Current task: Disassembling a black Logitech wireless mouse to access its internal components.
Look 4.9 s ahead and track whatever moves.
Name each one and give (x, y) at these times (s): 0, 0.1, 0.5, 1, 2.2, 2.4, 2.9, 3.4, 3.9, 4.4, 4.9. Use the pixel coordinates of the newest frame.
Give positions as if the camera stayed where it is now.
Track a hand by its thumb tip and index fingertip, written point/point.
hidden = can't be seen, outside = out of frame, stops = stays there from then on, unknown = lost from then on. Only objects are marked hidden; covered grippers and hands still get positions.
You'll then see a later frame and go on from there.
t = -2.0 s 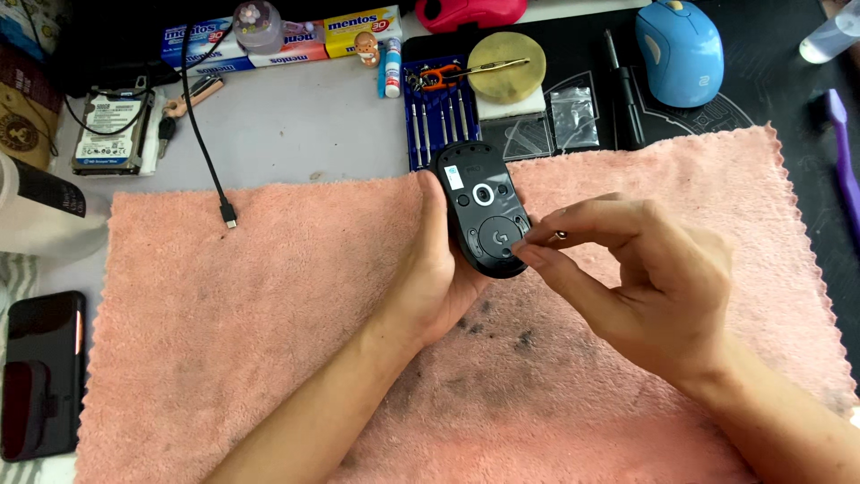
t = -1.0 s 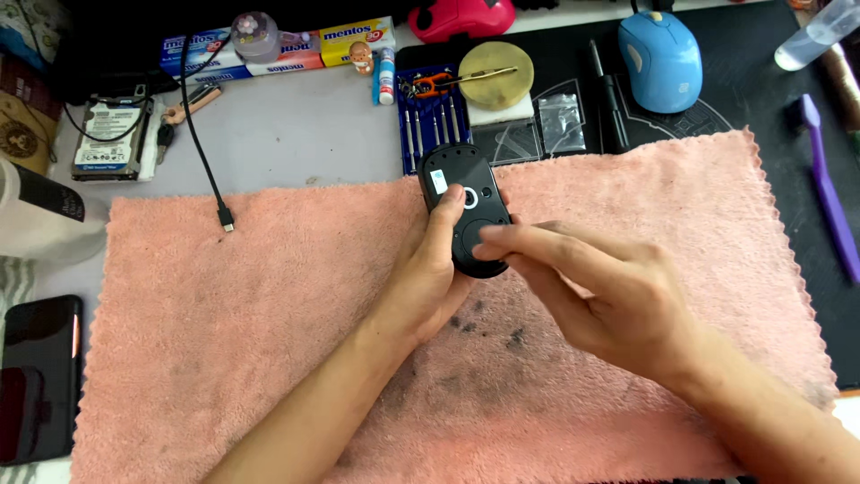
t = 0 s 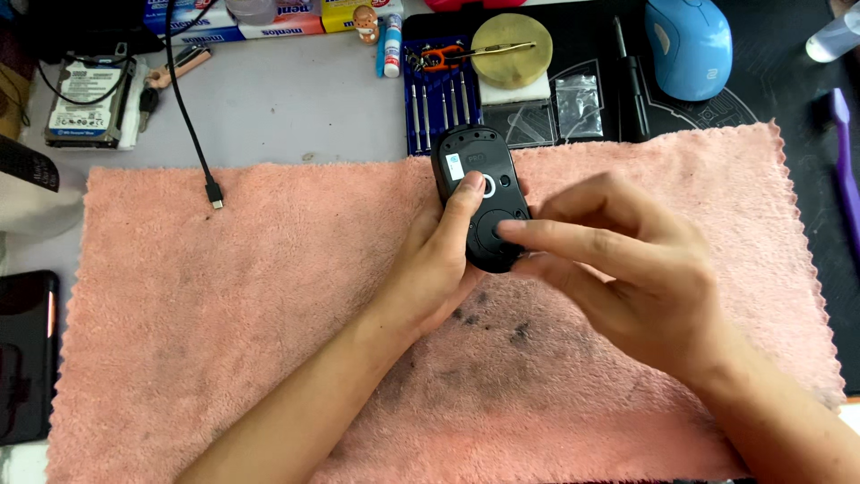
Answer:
black Logitech wireless mouse: (482, 198) (483, 199) (484, 199) (515, 231) (526, 240) (525, 238) (529, 240) (530, 237) (528, 238) (536, 242) (536, 245)
small silver precision screwdriver: hidden hidden (560, 227) (631, 164) (608, 173) (599, 175) (617, 150) (607, 162) (605, 165) (615, 166) (600, 172)
round black mouse cover with G logo: (496, 233) (497, 232) (499, 233) (514, 274) (522, 281) (523, 277) (524, 281) (525, 279) (523, 280) (528, 288) (527, 292)
left hand: (473, 176)/(519, 180) (473, 178)/(516, 178) (477, 177)/(522, 180) (531, 211)/(546, 197) (542, 223)/(524, 144) (539, 221)/(523, 146) (545, 225)/(529, 144) (542, 220)/(526, 142) (542, 224)/(524, 145) (554, 232)/(555, 162) (553, 237)/(550, 160)
right hand: (521, 259)/(511, 223) (529, 253)/(524, 218) (545, 245)/(565, 183) (627, 157)/(686, 158) (595, 175)/(622, 159) (586, 162)/(594, 158) (618, 155)/(649, 89) (600, 153)/(625, 132) (613, 156)/(641, 116) (600, 167)/(632, 147) (591, 169)/(622, 150)

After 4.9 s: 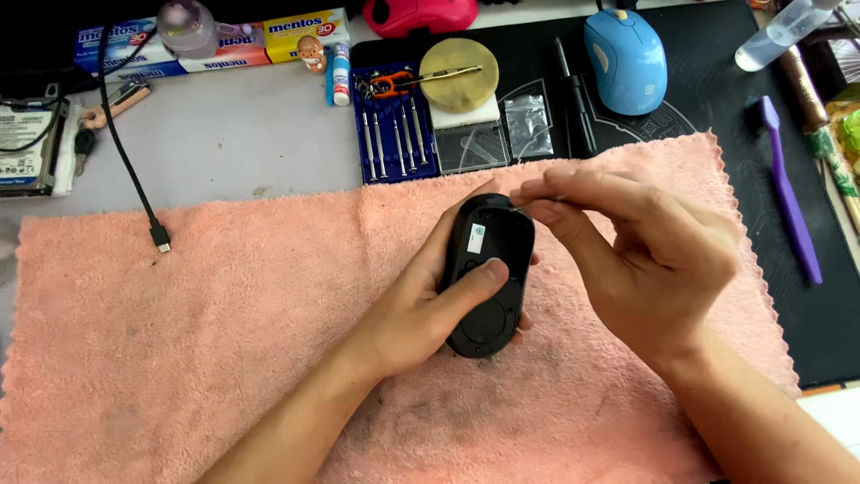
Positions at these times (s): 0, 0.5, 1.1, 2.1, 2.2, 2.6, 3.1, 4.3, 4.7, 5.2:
small silver precision screwdriver: (540, 202) (528, 211) (529, 206) (541, 199) (542, 198) (548, 195) (559, 194) hidden hidden hidden
left hand: (502, 266)/(497, 186) (497, 266)/(497, 188) (496, 263)/(495, 190) (512, 267)/(508, 172) (512, 267)/(506, 179) (509, 263)/(508, 197) (510, 263)/(508, 182) (511, 271)/(499, 173) (510, 267)/(502, 182) (516, 277)/(502, 171)
right hand: (532, 198)/(558, 180) (531, 194)/(553, 187) (521, 189)/(542, 174) (528, 202)/(529, 144) (520, 198)/(538, 153) (543, 199)/(532, 131) (545, 192)/(562, 119) (517, 195)/(526, 171) (521, 200)/(513, 163) (523, 200)/(536, 153)

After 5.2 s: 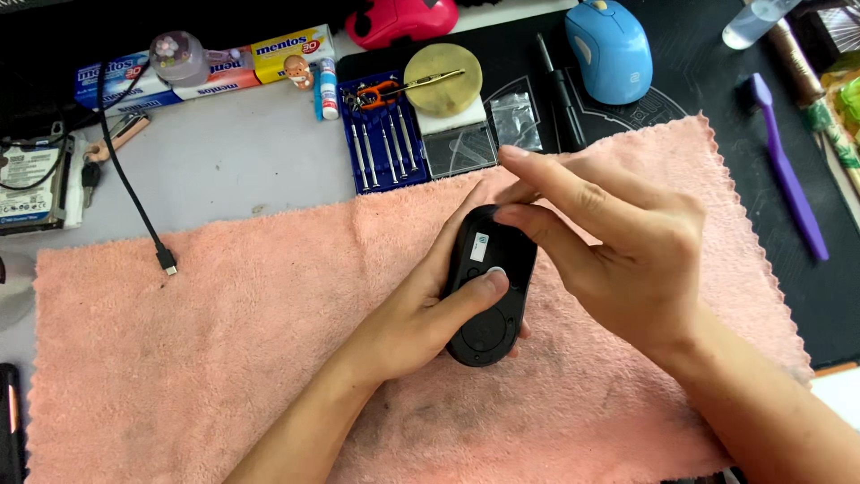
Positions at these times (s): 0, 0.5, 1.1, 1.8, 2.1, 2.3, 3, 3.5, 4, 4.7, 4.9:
black Logitech wireless mouse: (489, 284) (486, 285) (488, 280) (449, 137) (453, 146) (439, 131) (334, 182) (320, 187) (322, 188) (340, 186) (344, 186)
small silver precision screwdriver: hidden (518, 212) hidden outside outside outside (553, 286) (424, 334) (424, 334) hidden hidden
round black mouse cover with G logo: (484, 328) (480, 327) (481, 323) hidden hidden hidden (352, 221) (340, 226) (342, 226) (356, 224) (363, 223)
left hand: (504, 277)/(486, 173) (501, 272)/(497, 192) (505, 269)/(496, 193) (463, 166)/(450, 108) (460, 172)/(455, 117) (455, 153)/(436, 99) (274, 161)/(341, 125) (259, 177)/(321, 136) (246, 168)/(322, 140) (262, 162)/(353, 130) (274, 164)/(357, 127)
right hand: (504, 201)/(510, 155) (520, 202)/(493, 154) (535, 188)/(538, 120) (623, 114)/(638, 68) (621, 111)/(639, 67) (614, 117)/(629, 65) (426, 244)/(416, 219) (418, 215)/(415, 210) (435, 140)/(416, 127) (365, 233)/(358, 223) (380, 221)/(379, 216)

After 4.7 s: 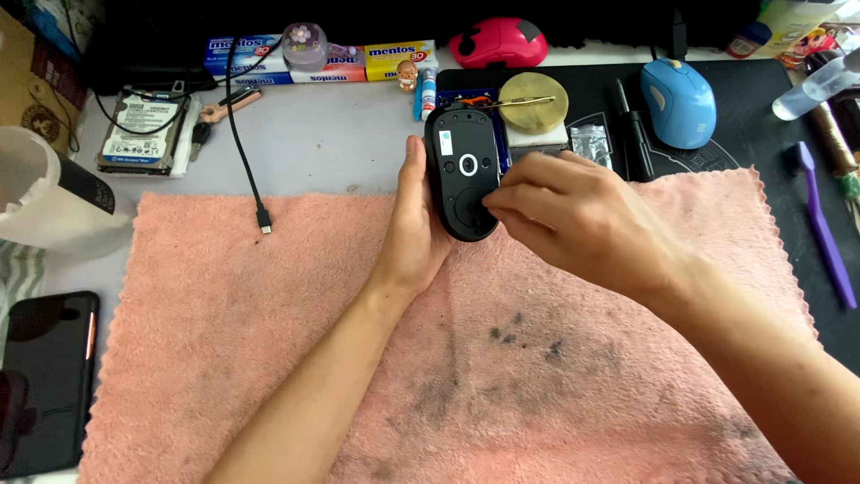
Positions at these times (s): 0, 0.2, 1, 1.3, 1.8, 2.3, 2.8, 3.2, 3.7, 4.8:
black Logitech wireless mouse: (465, 172) (466, 173) (486, 181) (502, 197) (509, 199) (509, 196) (510, 196) (508, 195) (512, 195) (530, 196)
small silver precision screwdriver: hidden hidden (617, 262) (629, 222) (560, 230) (562, 225) (564, 222) (568, 228) hidden hidden
round black mouse cover with G logo: (472, 207) (475, 208) (490, 220) (498, 237) (511, 240) (509, 238) (512, 237) (511, 236) (517, 236) hidden
left hand: (412, 139)/(483, 127) (419, 143)/(483, 126) (449, 159)/(495, 131) (469, 178)/(513, 149) (488, 198)/(496, 130) (487, 196)/(492, 131) (492, 196)/(491, 131) (488, 196)/(487, 131) (496, 195)/(491, 130) (531, 213)/(522, 129)
right hand: (495, 212)/(489, 202) (502, 205)/(503, 201) (596, 266)/(610, 264) (633, 233)/(619, 226) (537, 235)/(562, 230) (537, 229)/(554, 226) (535, 224)/(557, 221) (535, 232)/(544, 223) (598, 212)/(581, 173) (531, 242)/(550, 237)

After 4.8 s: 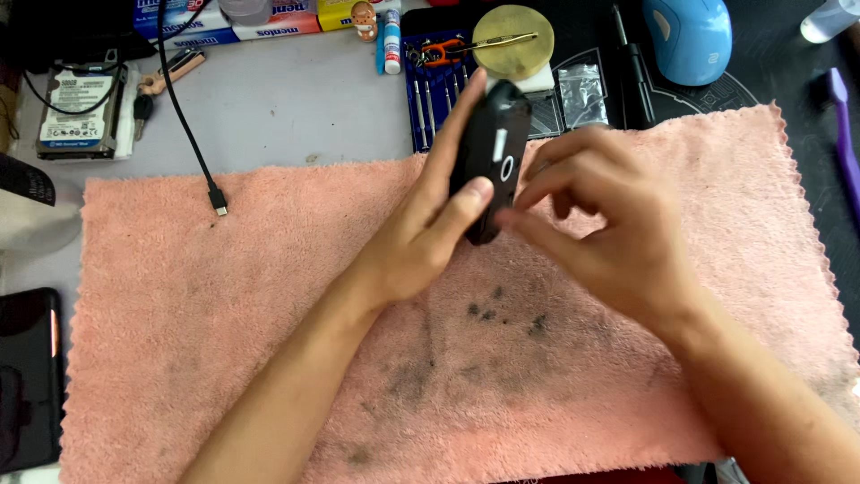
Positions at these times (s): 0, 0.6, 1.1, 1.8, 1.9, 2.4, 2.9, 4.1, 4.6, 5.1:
black Logitech wireless mouse: (490, 161) (548, 194) (489, 150) (446, 152) (444, 152) (441, 152) (445, 147) (491, 173) (483, 173) (480, 171)
small silver precision screwdriver: hidden (679, 133) hidden hidden hidden hidden (494, 192) hidden (763, 109) (504, 212)
round black mouse cover with G logo: hidden hidden (486, 204) (451, 195) (452, 196) (456, 190) hidden (756, 131) stops
left hand: (490, 183)/(477, 78) (520, 242)/(577, 176) (465, 160)/(468, 87) (403, 132)/(465, 107) (403, 134)/(456, 111) (465, 203)/(432, 89) (453, 201)/(434, 84) (495, 203)/(503, 106) (443, 175)/(479, 115) (473, 183)/(463, 99)
right hand: (500, 214)/(520, 207) (623, 101)/(656, 115) (586, 140)/(588, 141) (605, 214)/(602, 208) (563, 163)/(575, 160) (516, 137)/(508, 112) (471, 226)/(444, 172) (771, 117)/(767, 117) (711, 127)/(708, 125) (485, 224)/(501, 227)

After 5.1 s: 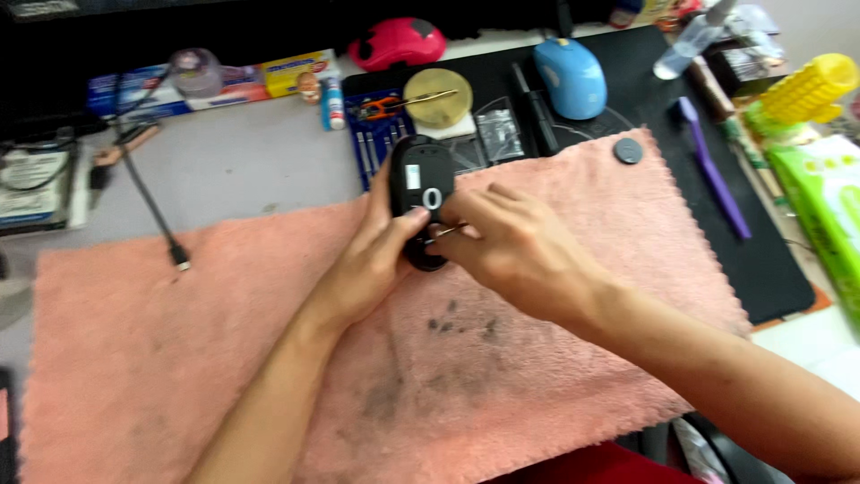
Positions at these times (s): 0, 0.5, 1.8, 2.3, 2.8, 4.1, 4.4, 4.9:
small silver precision screwdriver: (447, 231) hidden hidden hidden (502, 161) (511, 200) (473, 217) (476, 213)
small USB receiver dongle: hidden (465, 221) (648, 182) (646, 173) stops
left hand: (418, 210)/(402, 145) (421, 217)/(410, 149) (429, 210)/(433, 155) (415, 203)/(418, 149) (393, 192)/(424, 161) (429, 243)/(405, 147) stops
right hand: (433, 243)/(447, 243) (478, 227)/(474, 219) (649, 166)/(648, 143) (650, 179)/(663, 169) (509, 170)/(484, 148) (517, 182)/(491, 200) (471, 219)/(458, 214) (470, 214)/(460, 209)

